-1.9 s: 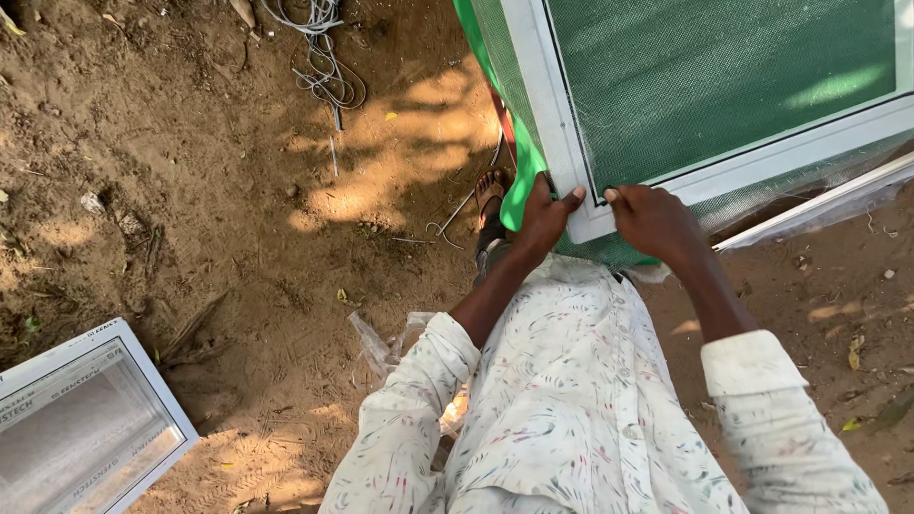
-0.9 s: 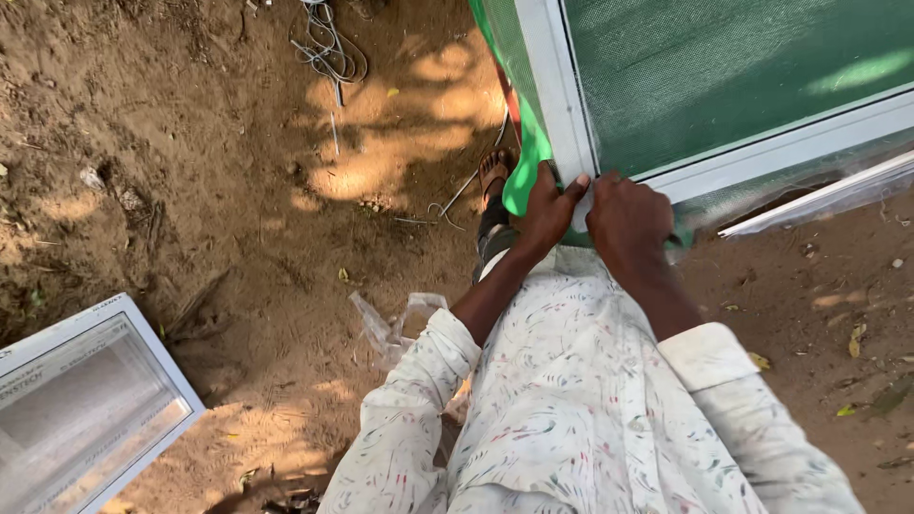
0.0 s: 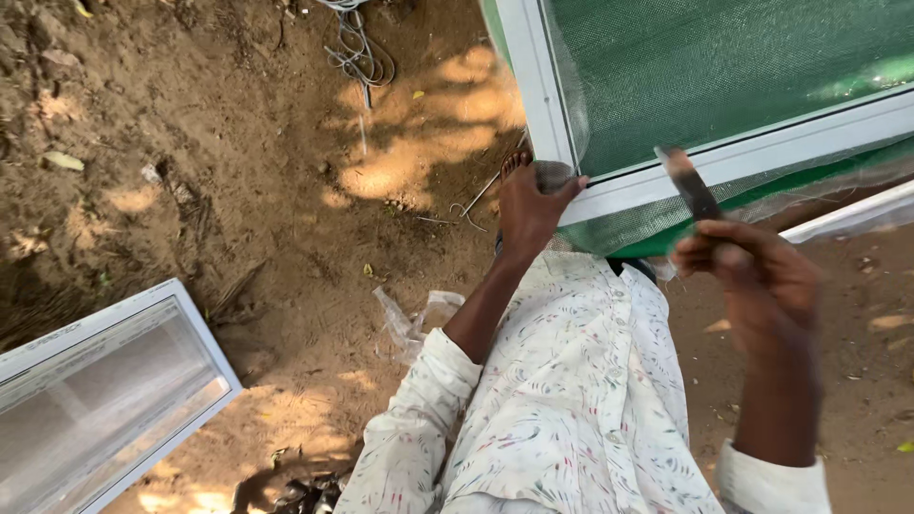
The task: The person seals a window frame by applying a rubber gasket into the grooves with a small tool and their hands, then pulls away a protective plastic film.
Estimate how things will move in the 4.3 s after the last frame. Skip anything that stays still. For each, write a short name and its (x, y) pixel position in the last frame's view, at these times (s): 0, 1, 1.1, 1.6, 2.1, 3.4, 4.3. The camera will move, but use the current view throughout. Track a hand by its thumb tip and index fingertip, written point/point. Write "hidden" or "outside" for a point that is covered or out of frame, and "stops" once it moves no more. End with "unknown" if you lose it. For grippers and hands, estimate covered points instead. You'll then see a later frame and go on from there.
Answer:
white window frame with mesh screen: (714, 79) (727, 84) (725, 91) (720, 101) (712, 101) (722, 101) (712, 104)
black and yellow utility knife: (703, 207) (654, 205) (677, 202) (624, 193) (610, 193) (623, 197) (605, 201)
left hand: (582, 182)/(558, 179) (580, 164)/(573, 156) (589, 165)/(576, 167) (579, 163)/(576, 173) (570, 162)/(571, 168) (559, 161)/(565, 169) (574, 173)/(573, 172)
right hand: (731, 260)/(715, 218) (659, 209)/(651, 198) (683, 203)/(678, 196) (624, 202)/(626, 164) (611, 207)/(613, 167) (627, 218)/(625, 170) (606, 211)/(611, 174)

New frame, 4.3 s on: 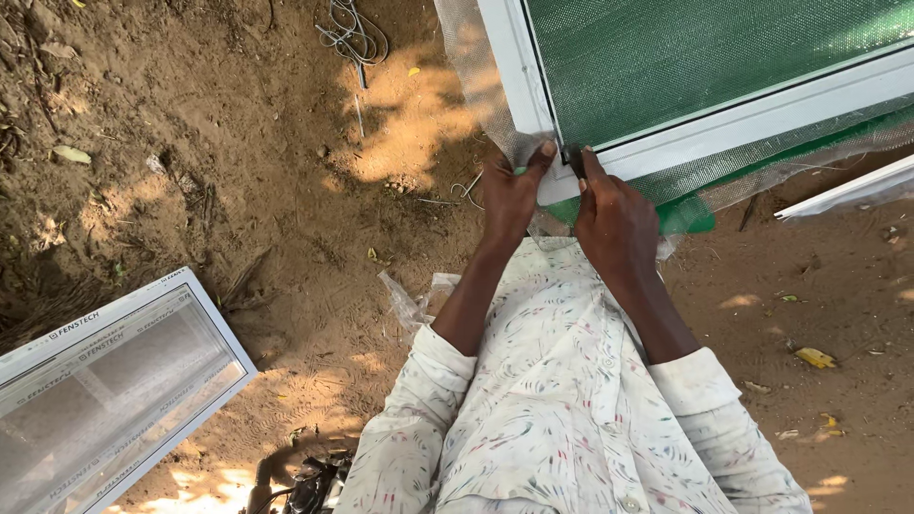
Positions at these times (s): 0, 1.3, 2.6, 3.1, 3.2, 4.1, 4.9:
white window frame with mesh screen: (700, 66) (683, 71) (697, 45) (692, 50) (695, 43) (695, 12) (699, 30)
black and yellow utility knife: (586, 177) (575, 190) (585, 193) (591, 205) (590, 200) (606, 167) (593, 206)
left hand: (553, 147)/(553, 147) (536, 138)/(538, 148) (533, 138)/(536, 152) (527, 137)/(529, 147) (526, 135)/(527, 146) (565, 187)/(552, 181) (569, 183)/(562, 174)
right hand: (587, 187)/(591, 148) (581, 213)/(571, 165) (598, 223)/(583, 176) (610, 237)/(584, 182) (609, 232)/(584, 179) (613, 183)/(602, 140) (598, 200)/(587, 167)

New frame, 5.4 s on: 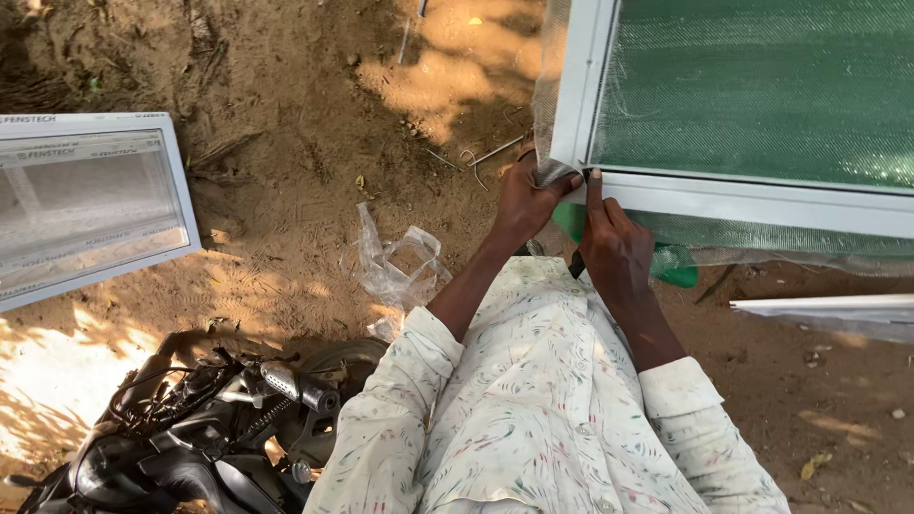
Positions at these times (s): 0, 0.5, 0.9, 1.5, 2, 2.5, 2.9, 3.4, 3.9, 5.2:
white window frame with mesh screen: (745, 94) (761, 94) (794, 69) outside (622, 73) outside outside outside outside (586, 14)
black and yellow utility knife: (587, 211) (588, 217) (671, 231) (782, 209) (714, 170) (656, 137) (579, 122) (559, 94) (647, 29) (523, 112)
left hand: (577, 179)/(571, 169) (574, 192)/(572, 183) (565, 191)/(556, 191) (497, 132)/(496, 117) (517, 197)/(499, 204) (539, 156)/(541, 160) (519, 151)/(513, 168) (520, 136)/(486, 176) (514, 154)/(481, 198) (493, 153)/(505, 133)
right hand: (593, 213)/(599, 170) (595, 221)/(598, 177) (663, 245)/(688, 215) (775, 231)/(789, 187) (617, 134)/(618, 113) (630, 125)/(630, 121) (579, 130)/(581, 124) (551, 117)/(553, 103) (624, 54)/(597, 31) (524, 117)/(548, 112)

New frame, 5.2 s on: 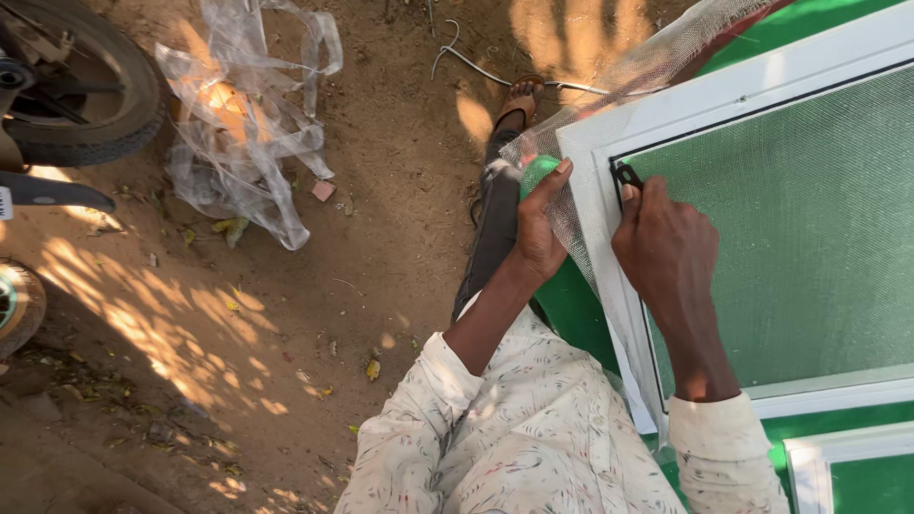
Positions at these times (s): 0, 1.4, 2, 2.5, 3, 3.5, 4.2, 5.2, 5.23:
white window frame with mesh screen: (793, 236) (818, 296) (807, 289) (851, 310) (904, 363) outside outside (903, 306) (903, 307)
black and yellow utility knife: (630, 183) (638, 191) (622, 188) (625, 189) (829, 328) (776, 292) (686, 227) (650, 203) (648, 203)
left hand: (561, 167)/(584, 160) (554, 172)/(579, 159) (553, 174)/(579, 163) (561, 175)/(586, 162) (610, 211)/(587, 187) (664, 203)/(627, 198) (626, 184)/(585, 180) (616, 177)/(590, 167) (617, 177)/(592, 165)
right hand: (626, 189)/(642, 210) (632, 196)/(640, 217) (621, 194)/(627, 218) (620, 212)/(626, 211) (796, 341)/(801, 308) (765, 323)/(789, 284) (694, 234)/(706, 194) (654, 217)/(667, 181) (653, 217)/(666, 180)

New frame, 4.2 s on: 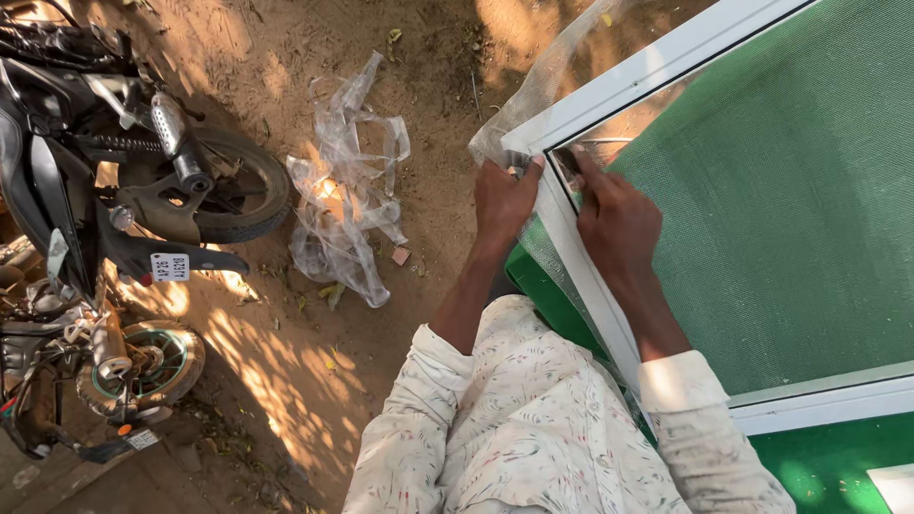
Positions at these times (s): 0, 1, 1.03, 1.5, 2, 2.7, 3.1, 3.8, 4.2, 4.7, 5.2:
white window frame with mesh screen: (764, 207) (739, 195) (737, 195) (734, 191) (735, 189) (739, 188) (736, 185) (737, 186) (743, 188) (751, 191) (746, 194)
black and yellow utility knife: (574, 178) (550, 168) (549, 168) (546, 166) (547, 167) (555, 186) (541, 167) (548, 169) (547, 168) (558, 196) (595, 193)
left hand: (541, 162)/(519, 169) (532, 158)/(520, 158) (532, 157)/(520, 156) (533, 156)/(526, 155) (531, 158)/(526, 153) (530, 161)/(530, 166) (529, 163)/(530, 168) (530, 159)/(531, 159) (530, 158)/(530, 159) (529, 161)/(526, 162) (545, 191)/(509, 187)
right hand: (585, 184)/(577, 148) (561, 181)/(553, 146) (561, 181)/(553, 146) (556, 191)/(551, 143) (562, 195)/(553, 146) (569, 209)/(560, 164) (565, 185)/(546, 144) (564, 191)/(553, 146) (565, 193)/(551, 149) (577, 217)/(560, 169) (601, 201)/(600, 170)

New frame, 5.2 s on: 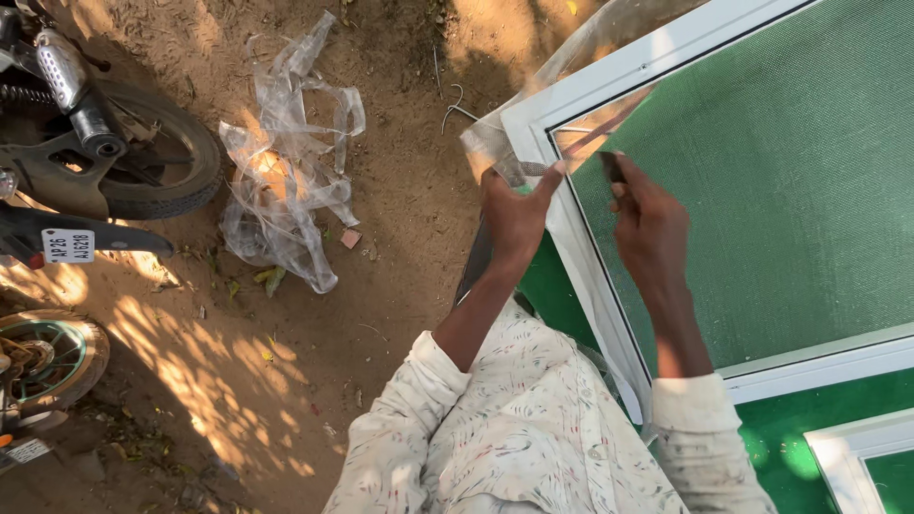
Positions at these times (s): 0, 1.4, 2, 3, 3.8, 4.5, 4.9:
white window frame with mesh screen: (764, 183) (762, 201) (764, 205) (765, 203) (769, 204) (772, 214) (773, 212)
black and yellow utility knife: (614, 174) (575, 174) (599, 240) (588, 199) (591, 185) (580, 190) (582, 205)
left hand: (557, 170)/(514, 164) (531, 162)/(530, 157) (530, 164)/(528, 164) (529, 167)/(526, 162) (526, 169)/(527, 167) (530, 172)/(527, 169) (520, 174)/(521, 170)
right hand: (620, 183)/(622, 151) (584, 187)/(574, 155) (612, 254)/(596, 222) (598, 207)/(583, 179) (608, 203)/(591, 169) (587, 208)/(581, 173) (593, 222)/(583, 185)

